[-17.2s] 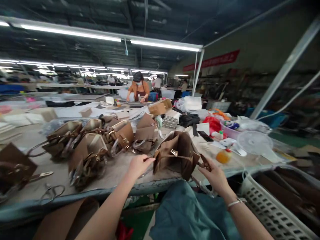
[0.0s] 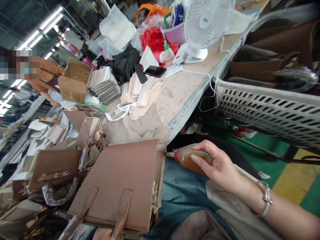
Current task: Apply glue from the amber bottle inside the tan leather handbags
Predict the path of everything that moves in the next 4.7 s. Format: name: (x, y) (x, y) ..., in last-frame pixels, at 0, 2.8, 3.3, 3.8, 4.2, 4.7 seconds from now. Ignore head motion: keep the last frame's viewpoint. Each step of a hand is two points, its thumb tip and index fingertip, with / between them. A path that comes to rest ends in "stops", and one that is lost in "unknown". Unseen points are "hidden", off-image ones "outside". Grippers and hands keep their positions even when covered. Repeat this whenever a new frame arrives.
tan leather handbag: hidden (106, 151) (105, 159) (110, 138) (111, 133) (102, 142)
amber glue bottle: (193, 158) (164, 131) (164, 137) (162, 134) (166, 130) (158, 150)
right hand: (195, 155)/(194, 152) (167, 129)/(166, 127) (164, 133)/(164, 130) (167, 133)/(164, 132) (168, 128)/(167, 126) (161, 147)/(158, 146)

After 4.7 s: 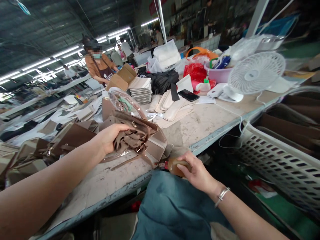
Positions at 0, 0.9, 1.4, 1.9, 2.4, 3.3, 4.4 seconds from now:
tan leather handbag: (136, 139) (137, 134) (139, 134) (142, 134) (145, 133) (148, 133) (147, 133)
amber glue bottle: (177, 167) (178, 167) (180, 163) (178, 169) (185, 158) (183, 158) (186, 150)
left hand: (134, 132)/(139, 130) (137, 127)/(142, 124) (139, 126)/(144, 125) (141, 124)/(145, 122) (143, 122)/(145, 121) (145, 121)/(147, 120) (146, 121)/(149, 119)
right hand: (181, 165)/(178, 162) (187, 168)/(182, 165) (186, 169)/(182, 166) (185, 166)/(183, 163) (189, 160)/(189, 156) (189, 161)/(186, 158) (192, 154)/(189, 151)

